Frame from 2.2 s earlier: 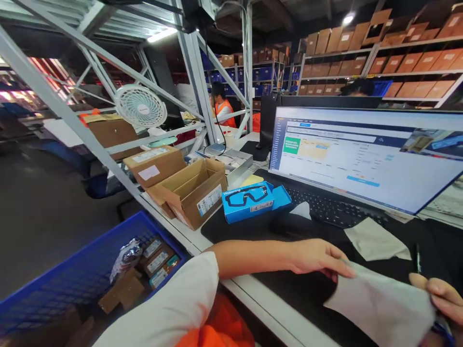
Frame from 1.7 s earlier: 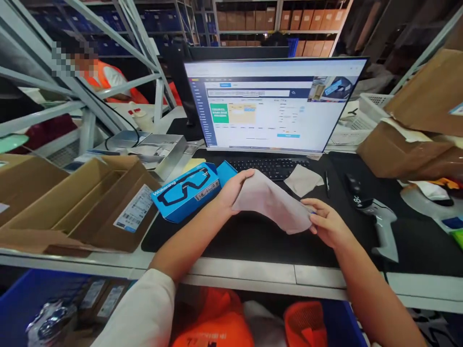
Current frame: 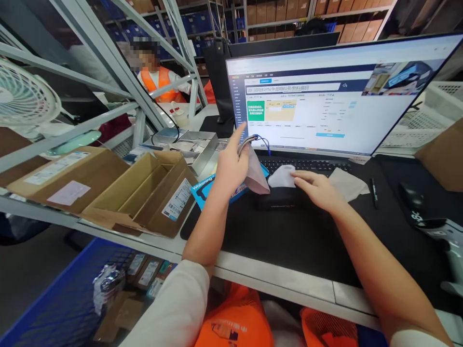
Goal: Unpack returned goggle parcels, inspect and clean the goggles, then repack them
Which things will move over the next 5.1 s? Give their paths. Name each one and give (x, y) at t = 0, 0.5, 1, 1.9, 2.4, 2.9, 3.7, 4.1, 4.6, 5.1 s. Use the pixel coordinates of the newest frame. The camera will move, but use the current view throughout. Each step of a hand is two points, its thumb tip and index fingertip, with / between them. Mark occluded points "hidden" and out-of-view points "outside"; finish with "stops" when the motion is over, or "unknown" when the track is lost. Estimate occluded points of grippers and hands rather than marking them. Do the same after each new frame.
grey drawstring pouch with blue cord: (254, 172) (273, 172) (282, 180) (288, 189) (301, 181) (313, 174) (294, 180) (299, 179) (313, 187) (313, 187)
white translucent protective sleeve: (283, 176) (295, 167) (298, 171) (301, 178) hidden hidden (298, 185) (302, 176) (308, 182) (308, 182)
left hand: (244, 148)/(251, 136) (267, 148)/(269, 140) (284, 159)/(282, 146) (296, 169)/(302, 163) (325, 209)/(312, 151) (290, 178)/(291, 173) (278, 182)/(279, 178) (298, 197)/(288, 192) (296, 194)/(289, 180) (295, 196)/(286, 190)
right hand: (295, 179)/(288, 175) (318, 171)/(310, 163) (316, 182)/(308, 172) (291, 189)/(307, 152) unknown

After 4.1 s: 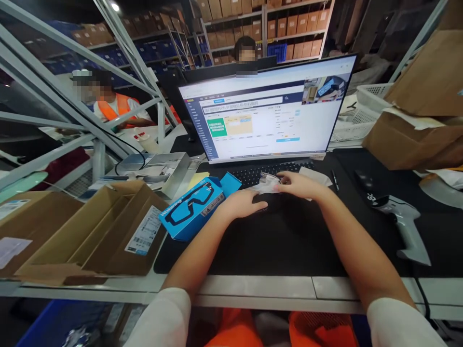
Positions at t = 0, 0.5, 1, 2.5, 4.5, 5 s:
grey drawstring pouch with blue cord: (266, 185) (277, 190) (277, 190) hidden hidden hidden
light grey cleaning cloth: (315, 177) (315, 177) (315, 177) (315, 177) hidden (274, 201)
black goggles with tinted lens: hidden hidden (298, 198) (303, 207) (246, 183) (265, 215)
left hand: (267, 202)/(260, 198) (264, 200)/(258, 187) (264, 202)/(258, 197) (277, 203)/(279, 177) (231, 182)/(239, 167) (260, 208)/(271, 201)
right hand: (274, 186)/(276, 175) (299, 197)/(309, 202) (312, 201)/(319, 212) (338, 191)/(337, 202) unknown

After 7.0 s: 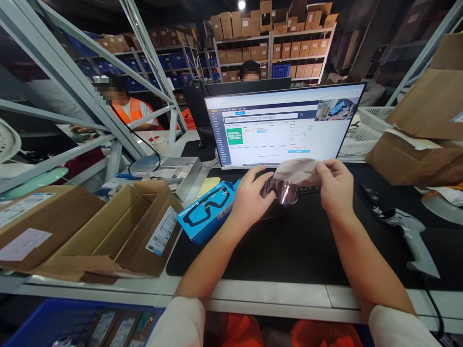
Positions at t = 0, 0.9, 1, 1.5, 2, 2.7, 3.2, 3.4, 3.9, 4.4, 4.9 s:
light grey cleaning cloth: (298, 172) (291, 206) (290, 207) (292, 210) (299, 202) (296, 211) (293, 212) (302, 207) (308, 202) (313, 177) (288, 186)
black goggles with tinted lens: (283, 191) (279, 197) (278, 197) (281, 202) (282, 198) (280, 199) (281, 201) (284, 197) (285, 199) (270, 181) (267, 174)
left hand: (267, 189)/(273, 173) (279, 198)/(285, 184) (280, 199)/(284, 186) (279, 200)/(284, 190) (273, 195)/(278, 184) (278, 197)/(285, 191) (281, 199)/(287, 193) (269, 194)/(277, 184) (267, 194)/(277, 183) (253, 182)/(254, 175) (248, 178)/(252, 164)
right hand: (312, 165)/(313, 172) (288, 202)/(293, 209) (287, 198)/(296, 208) (283, 198)/(294, 209) (290, 200)/(296, 208) (286, 202)/(296, 210) (285, 205)/(293, 213) (296, 202)/(297, 210) (299, 196)/(304, 206) (325, 166)/(319, 167) (306, 175)/(298, 168)

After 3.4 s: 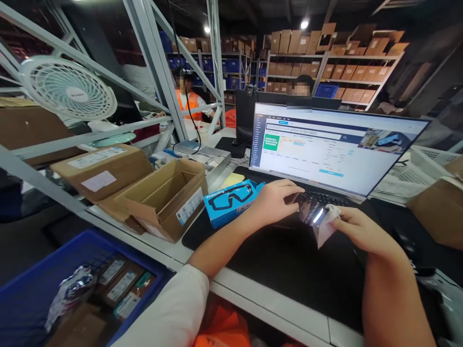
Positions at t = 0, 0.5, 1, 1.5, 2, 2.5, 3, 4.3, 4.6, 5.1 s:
light grey cleaning cloth: (327, 225) (335, 222) (346, 199) (316, 200) (315, 210) (305, 213) (311, 210) (315, 208) (311, 208) (311, 214)
black goggles with tinted lens: (311, 209) (311, 211) (301, 190) (299, 183) (305, 185) (317, 195) (316, 193) (308, 197) (301, 194) (310, 194)
left hand: (296, 202)/(307, 194) (294, 201)/(307, 194) (284, 186)/(288, 180) (280, 182)/(287, 169) (288, 186)/(293, 177) (305, 199)/(306, 188) (302, 199)/(308, 189) (292, 196)/(303, 190) (288, 194)/(295, 185) (297, 197)/(302, 188)
right hand: (323, 217)/(320, 226) (327, 212)/(328, 224) (363, 191)/(354, 191) (338, 195)/(332, 186) (336, 198)/(324, 185) (312, 198)/(307, 198) (324, 194)/(315, 186) (321, 192)/(316, 193) (311, 195)/(309, 201) (320, 194)/(313, 188)

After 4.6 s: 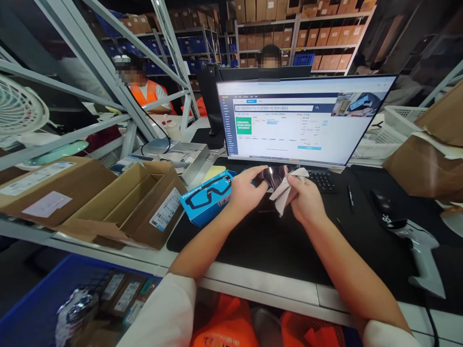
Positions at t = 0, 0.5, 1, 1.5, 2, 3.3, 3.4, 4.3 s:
light grey cleaning cloth: (286, 190) (286, 196) (278, 195) (314, 181) hidden (293, 198) (279, 199) (302, 208)
black goggles with tinted lens: (276, 176) (283, 176) (281, 172) (278, 172) (298, 222) (283, 206) (283, 205) (281, 198)
left hand: (263, 180)/(268, 168) (271, 181)/(275, 170) (269, 179)/(273, 168) (261, 175)/(267, 162) (280, 206)/(296, 205) (263, 197)/(278, 193) (266, 192)/(277, 194) (275, 190)/(283, 187)
right hand: (283, 176)/(284, 182) (290, 174)/(285, 169) (285, 176)/(280, 175) (329, 164)/(326, 164) unknown

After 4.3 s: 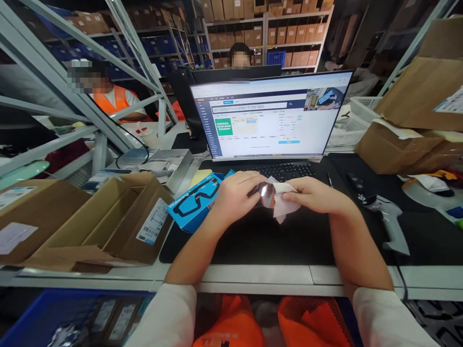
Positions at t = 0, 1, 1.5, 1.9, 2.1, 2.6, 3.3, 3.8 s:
light grey cleaning cloth: (284, 200) (309, 171) (281, 185) (278, 187) (275, 188) (275, 189) (272, 180) (268, 181)
black goggles with tinted lens: (265, 194) (225, 177) (262, 193) (263, 189) (264, 189) (265, 198) (252, 191) (248, 182)
left hand: (258, 187)/(265, 183) (238, 183)/(249, 172) (263, 191)/(267, 182) (264, 185)/(265, 177) (265, 187)/(265, 179) (267, 198)/(266, 188) (256, 189)/(256, 178) (246, 180)/(250, 172)
right hand: (276, 198)/(279, 204) (327, 152)/(306, 155) (290, 173)/(269, 179) unknown

